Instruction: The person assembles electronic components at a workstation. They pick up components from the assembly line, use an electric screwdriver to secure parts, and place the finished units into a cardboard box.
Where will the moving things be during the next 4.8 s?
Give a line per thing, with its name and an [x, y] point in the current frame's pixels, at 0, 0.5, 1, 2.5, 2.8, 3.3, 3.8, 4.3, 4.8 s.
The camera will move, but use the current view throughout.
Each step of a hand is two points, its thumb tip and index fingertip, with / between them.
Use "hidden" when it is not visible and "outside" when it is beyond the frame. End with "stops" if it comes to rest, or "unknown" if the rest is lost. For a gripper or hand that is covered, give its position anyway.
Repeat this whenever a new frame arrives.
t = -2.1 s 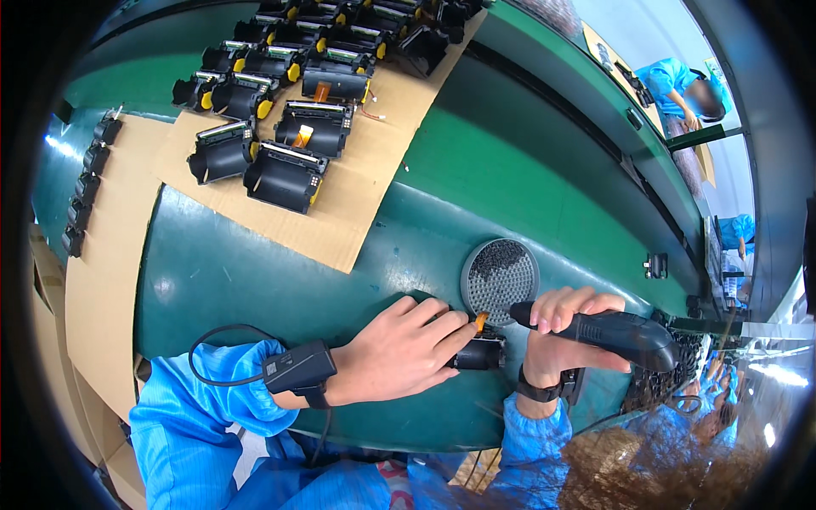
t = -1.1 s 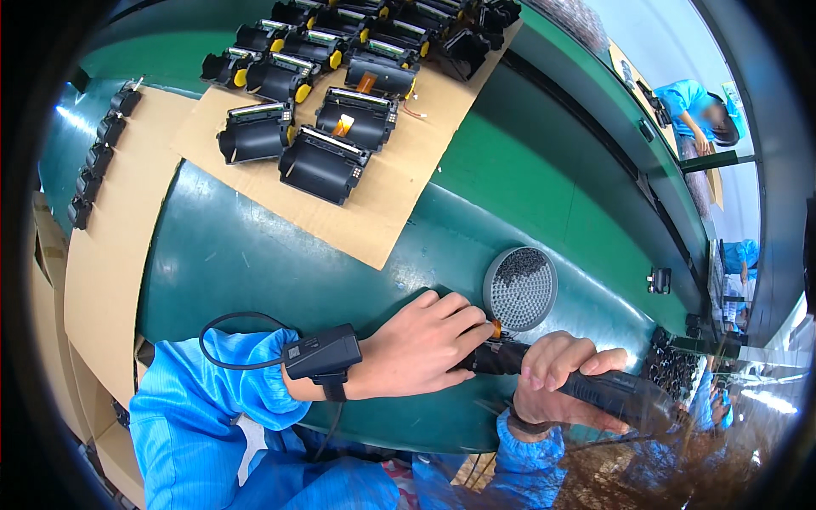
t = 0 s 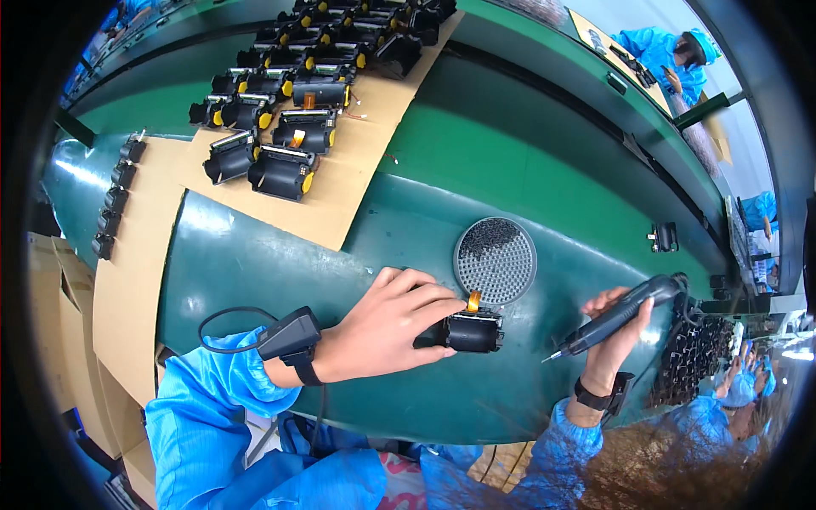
black electric screwdriver: [615, 317] [601, 333] hidden [589, 319] stops
black printer unit with orange ribbon: [472, 331] [389, 320] [201, 297] [95, 275] stops
black plastic printer housing: [666, 237] [666, 237] hidden [647, 215] [521, 322] [485, 297] [474, 278] [475, 302] [475, 306]
print head with orange ribbon cable: [653, 237] [653, 237] [653, 237] [653, 237] [653, 237] [612, 227] [550, 297] [488, 311] [487, 308]
left hand: [445, 350]/[461, 302] [385, 349]/[405, 304] [215, 316]/[189, 260] [477, 334]/[502, 286] [514, 297]/[524, 301] [473, 295]/[494, 280] [456, 291]/[473, 246] [466, 327]/[478, 257] [458, 332]/[484, 269]
right hand: [653, 298]/[618, 293] [623, 291]/[591, 293] [623, 289]/[587, 295] [640, 226]/[649, 213] [574, 287]/[574, 254] [625, 223]/[621, 218] [561, 282]/[577, 253] [500, 304]/[526, 281] [497, 307]/[520, 291]

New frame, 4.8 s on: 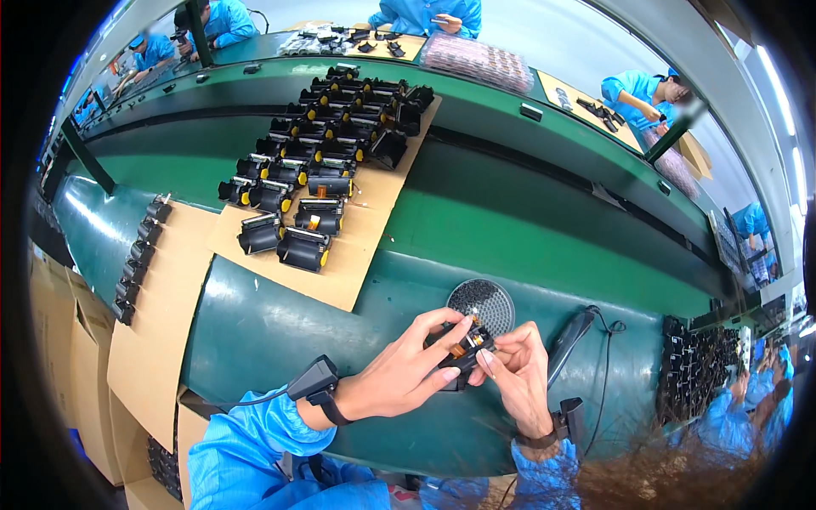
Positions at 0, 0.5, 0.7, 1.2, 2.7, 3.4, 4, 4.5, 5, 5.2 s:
black electric screwdriver: [567, 344] [567, 344] [567, 344] [567, 344] [567, 344] [576, 357] [582, 328] [552, 328] stops
black plastic printer housing: [462, 347] [466, 344] [469, 357] [475, 365] [457, 380] [454, 375] [457, 379] stops
print head with orange ribbon cable: [471, 347] [463, 329] [467, 342] [472, 351] [458, 362] [454, 356] stops
left hand: [452, 373]/[468, 319] [436, 347]/[452, 322] [442, 356]/[466, 333] [450, 363]/[472, 344] [439, 399]/[456, 361] [435, 394]/[451, 352] [430, 400]/[451, 360] stops
right hand: [484, 350]/[503, 335] [472, 349]/[504, 308] [469, 353]/[480, 322] [464, 361]/[483, 336] [481, 362]/[478, 332] [577, 351]/[597, 317] [620, 335]/[598, 277] [608, 367]/[544, 308] [606, 361]/[544, 306] [603, 362]/[541, 307]

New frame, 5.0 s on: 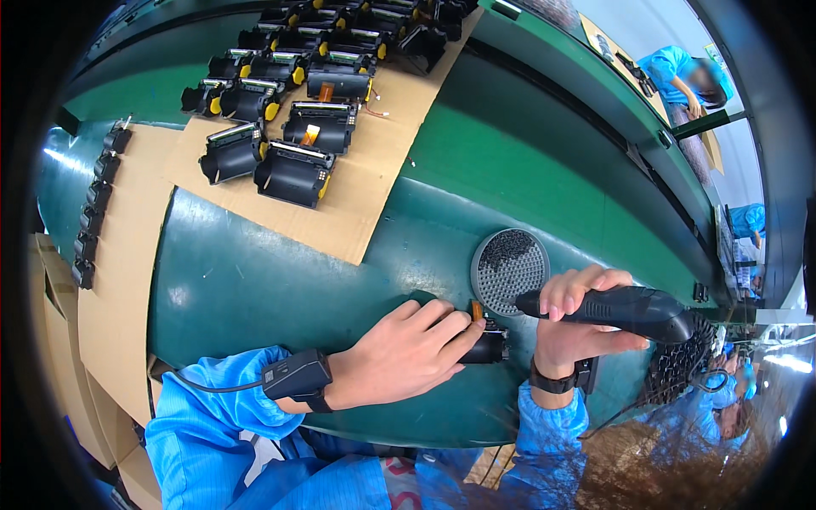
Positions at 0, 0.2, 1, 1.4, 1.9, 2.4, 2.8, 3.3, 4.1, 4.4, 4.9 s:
black electric screwdriver: [607, 309] [605, 312] [596, 368] [591, 370] [589, 367] [618, 325] [616, 319] [618, 319] [573, 372] stops
right hand: [649, 360]/[597, 283] [647, 360]/[593, 284] [638, 422]/[597, 345] [623, 425]/[578, 350] [623, 423]/[580, 341] [659, 368]/[619, 297] [657, 361]/[615, 292] [661, 359]/[619, 292] [625, 425]/[574, 347] [614, 429]/[562, 347] [607, 422]/[553, 339]

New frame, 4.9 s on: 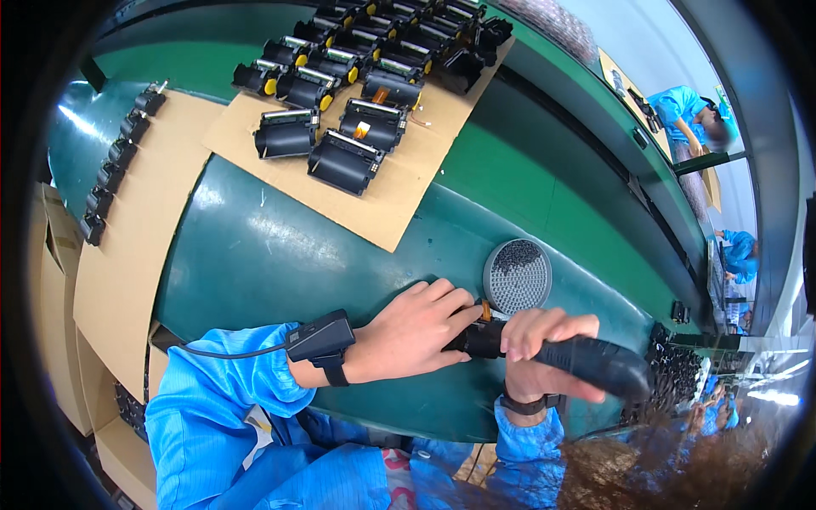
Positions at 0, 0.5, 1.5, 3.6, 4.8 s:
black electric screwdriver: [576, 357] [601, 330] hidden [582, 339] [618, 321]
black plastic printer housing: [477, 338] [472, 327] [85, 252] stops
black printer unit with yellow gear: [345, 163] [345, 163] [345, 163] [355, 162] [484, 338]
left hand: [461, 355]/[477, 308] [468, 346]/[480, 309] [435, 370]/[422, 298] [319, 178]/[332, 159] [457, 356]/[491, 320]
right hand: [604, 408]/[559, 331] [625, 309]/[603, 308] [480, 334]/[477, 317] [600, 324]/[616, 322] [662, 340]/[641, 296]

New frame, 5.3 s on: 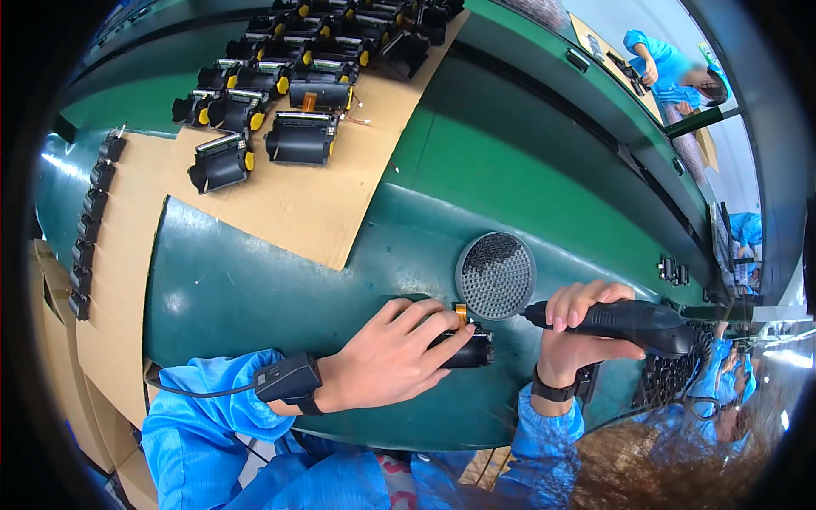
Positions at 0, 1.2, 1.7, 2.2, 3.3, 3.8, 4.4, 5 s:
black electric screwdriver: [609, 320] [584, 373] [577, 368] [583, 358] [604, 321] [602, 322] [573, 377] [561, 368]
right hand: [646, 364]/[601, 294] [620, 431]/[577, 354] [611, 424]/[565, 344] [630, 411]/[589, 333] [641, 366]/[601, 295] [638, 360]/[597, 294] [623, 430]/[577, 354] [611, 416]/[560, 339]

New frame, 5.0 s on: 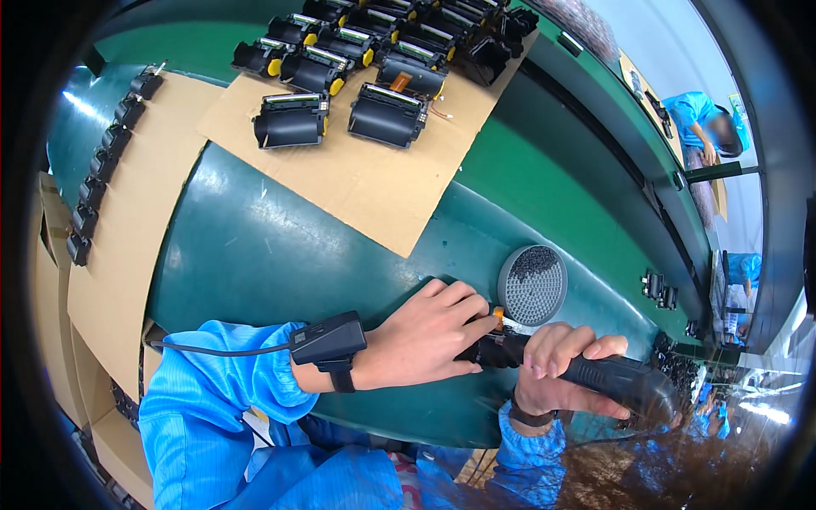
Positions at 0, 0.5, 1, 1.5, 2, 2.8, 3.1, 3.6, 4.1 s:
black electric screwdriver: [590, 374] [588, 382] [585, 381] [580, 384] [608, 411] [613, 389] [598, 385] hidden hidden
black printer unit with yellow gear: [488, 348] [490, 349] [488, 349] [487, 349] [488, 347] [477, 332] [438, 323] [358, 340] [81, 284]
right hand: [626, 420]/[595, 348] [617, 433]/[590, 355] [613, 436]/[588, 355] [606, 438]/[581, 355] [615, 424]/[587, 341] [609, 344]/[583, 364] [595, 340]/[575, 365] [593, 340]/[582, 363] [594, 335]/[581, 360]

